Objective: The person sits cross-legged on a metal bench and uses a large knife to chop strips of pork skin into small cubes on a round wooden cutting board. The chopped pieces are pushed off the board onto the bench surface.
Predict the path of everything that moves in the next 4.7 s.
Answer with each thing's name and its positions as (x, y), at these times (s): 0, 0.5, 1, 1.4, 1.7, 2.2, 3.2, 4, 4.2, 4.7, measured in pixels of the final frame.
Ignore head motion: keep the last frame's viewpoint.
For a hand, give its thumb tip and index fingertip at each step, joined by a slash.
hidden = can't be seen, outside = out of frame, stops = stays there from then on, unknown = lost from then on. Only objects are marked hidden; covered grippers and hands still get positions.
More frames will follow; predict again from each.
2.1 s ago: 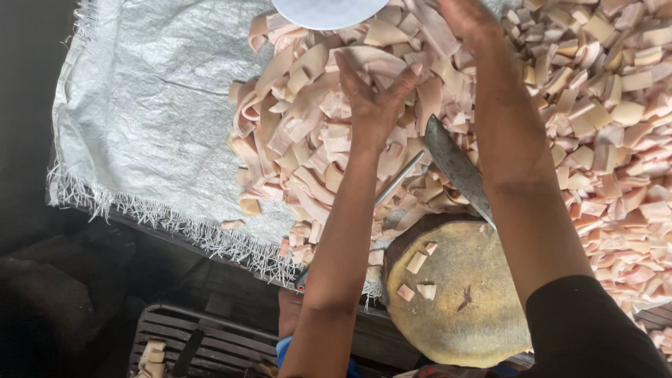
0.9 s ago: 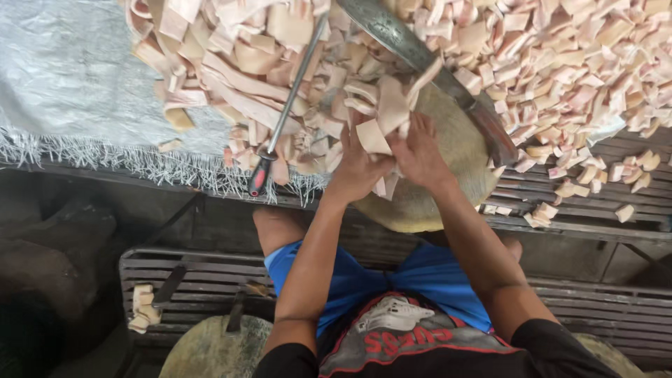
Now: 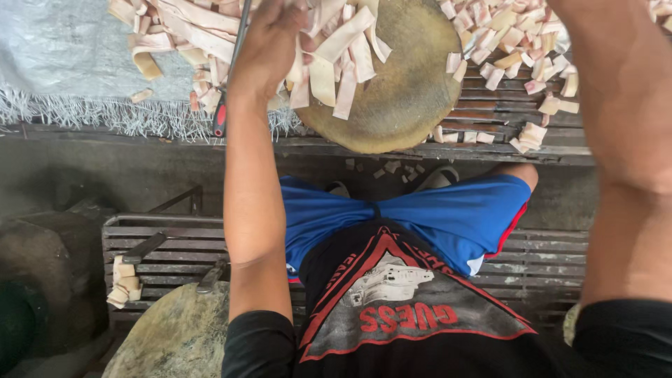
large knife: (438, 24) (434, 88) (505, 114) (457, 115) (523, 139) (520, 136) (438, 130) (467, 132) (444, 132) (439, 122)
bunch of pork skin strips: (334, 47) (336, 78) stops
pork skin strip: hidden (353, 122) (426, 108) (426, 118) (428, 117) (431, 114) (416, 119) (409, 121) (400, 123) (444, 96)
pork skin strip: hidden hidden (345, 106) (345, 106) (345, 106) (345, 106) (345, 106) (345, 106) (345, 106) (342, 91)
left hand: (306, 17)/outside (353, 118)/(358, 97) (406, 136)/(411, 101) (406, 136)/(419, 109) (405, 135)/(417, 100) (413, 130)/(422, 90) (392, 137)/(396, 108) (404, 131)/(401, 100) (398, 135)/(393, 102) (344, 111)/(331, 86)

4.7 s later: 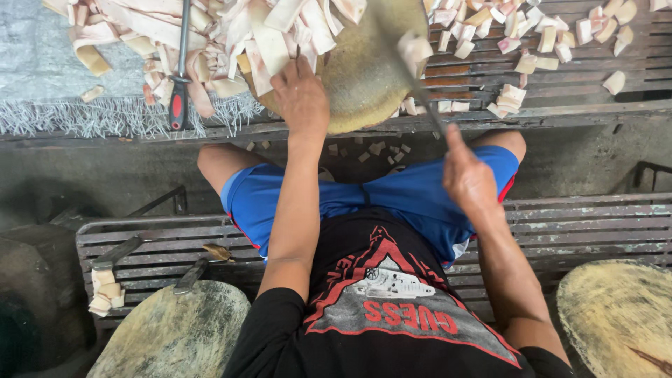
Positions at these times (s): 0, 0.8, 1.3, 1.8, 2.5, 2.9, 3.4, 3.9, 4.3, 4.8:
large knife: (410, 76) (471, 82) (477, 81) (448, 75) (434, 74) (407, 82) (461, 61) (463, 78) stops
pork skin strip: (307, 55) (388, 62) (384, 83) (382, 85) (374, 88) (368, 90) hidden hidden hidden hidden
pork skin strip: hidden hidden hidden hidden hidden hidden hidden (372, 33) (395, 81) (385, 90)
left hand: (315, 79)/(297, 53) (376, 76)/(377, 67) (354, 105)/(357, 79) (356, 103)/(359, 89) (362, 96)/(362, 85) (362, 98)/(359, 86) (308, 37)/outside (364, 66)/(368, 46) (359, 99)/(377, 86) (348, 106)/(366, 94)
right hand: (450, 157)/(457, 125) (466, 150)/(484, 117) (466, 157)/(488, 128) (452, 159)/(464, 127) (450, 164)/(459, 131) (437, 172)/(439, 137) (467, 141)/(478, 109) (467, 148)/(481, 116) (468, 154)/(483, 124) (464, 156)/(476, 127)

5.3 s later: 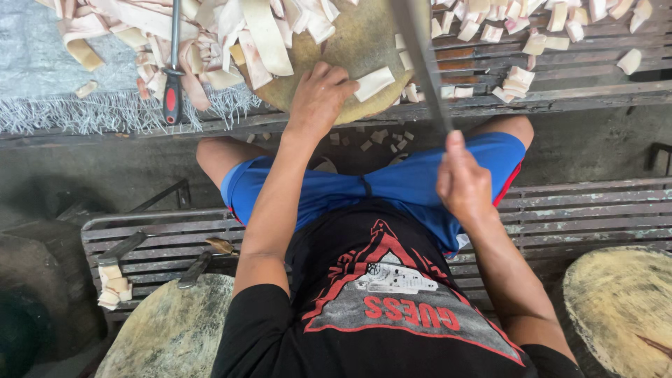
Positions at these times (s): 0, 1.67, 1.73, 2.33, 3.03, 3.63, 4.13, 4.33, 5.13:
large knife: (423, 63) (474, 57) (477, 57) (491, 53) (412, 66) (453, 65) (447, 68) (379, 78) (376, 96)
wide pork skin strip: hidden hidden outside (383, 72) (382, 74) (373, 82) (369, 82) (363, 86) (376, 70)
right hand: (446, 158)/(455, 126) (477, 135)/(493, 100) (478, 134)/(494, 100) (482, 142)/(504, 116) (450, 149)/(453, 116) (457, 151)/(470, 121) (448, 154)/(459, 126) (431, 164)/(430, 130) (435, 170)/(434, 138)

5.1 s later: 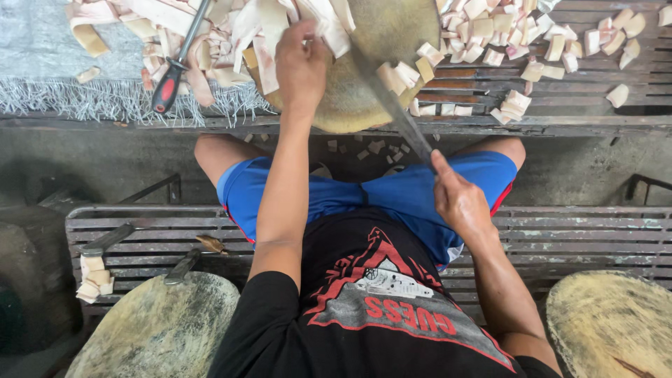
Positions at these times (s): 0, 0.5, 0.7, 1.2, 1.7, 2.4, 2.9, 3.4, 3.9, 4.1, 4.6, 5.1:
large knife: (391, 103) (463, 72) (479, 76) (485, 77) (468, 79) (409, 83) (415, 81) (416, 88) (462, 72) (467, 76) (470, 80) (418, 82)
pork skin strip: (332, 31) (356, 17) (367, 11) (396, 89) (391, 96) (389, 94) (383, 96) (388, 94) hidden hidden hidden hidden
pork skin strip: hidden hidden hidden hidden hidden hidden hidden hidden (347, 14) (358, 35) (383, 85) (378, 87)
left hand: (321, 40)/(313, 20) (355, 4)/outside (364, 17)/(369, 1) (370, 88)/(376, 78) (355, 115)/(365, 95) (359, 104)/(370, 100) (359, 103)/(367, 100) (341, 73)/(342, 60) (377, 33)/(341, 3) (374, 20)/outside (361, 103)/(368, 76) (352, 107)/(360, 85)
right hand: (442, 179)/(443, 149) (473, 149)/(485, 119) (479, 151)/(495, 120) (480, 160)/(502, 134) (467, 171)/(486, 139) (448, 174)/(453, 139) (447, 179)/(455, 146) (442, 185)/(449, 153) (470, 155)/(483, 124) (475, 156)/(488, 125) (475, 156)/(494, 124) (449, 170)/(456, 137)

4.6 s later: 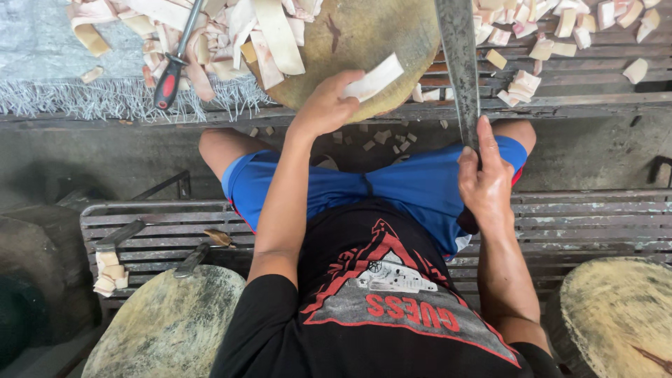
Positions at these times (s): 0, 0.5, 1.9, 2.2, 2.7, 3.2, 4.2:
large knife: (463, 71) (409, 75) (401, 80) (386, 100) (464, 66) (469, 73) (520, 72)
long pork skin strip: (279, 37) (279, 37) (279, 37) (278, 29) (344, 41) (385, 79) (372, 85)
left hand: (353, 100)/(360, 71) (344, 104)/(351, 81) (331, 76)/(314, 54) (301, 68)/(275, 32) (340, 53)/(338, 17) (339, 98)/(352, 82) (332, 115)/(329, 87)
right hand: (471, 150)/(488, 117) (445, 165)/(449, 131) (434, 170)/(439, 137) (439, 174)/(440, 143) (476, 142)/(488, 110) (476, 148)/(492, 116) (501, 155)/(528, 130)

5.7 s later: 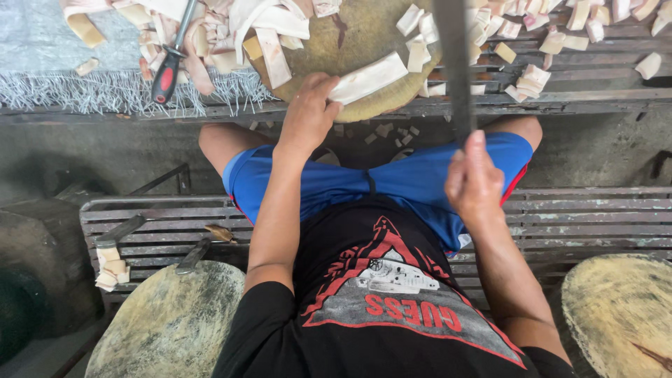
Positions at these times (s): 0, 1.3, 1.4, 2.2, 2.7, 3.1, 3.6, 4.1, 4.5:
large knife: (457, 68) (486, 73) (457, 71) (441, 74) (395, 84) (443, 53) (466, 63) (439, 66) (423, 66)
short pork skin strip: (274, 59) (274, 59) (274, 59) (274, 59) (271, 54) (278, 59) (393, 79) (386, 80) (380, 81)
left hand: (338, 105)/(336, 78) (361, 98)/(358, 77) (363, 98)/(360, 77) (361, 103)/(352, 80) (280, 74)/(257, 50) (283, 70)/(280, 51) (371, 80)/(371, 69) (370, 83)/(369, 75) (370, 82)/(368, 74)
right hand: (456, 154)/(471, 124) (471, 164)/(487, 138) (456, 163)/(463, 137) (452, 169)/(464, 143) (436, 182)/(438, 150) (463, 130)/(470, 97) (474, 145)/(493, 113) (459, 163)/(469, 131) (459, 166)/(463, 135)

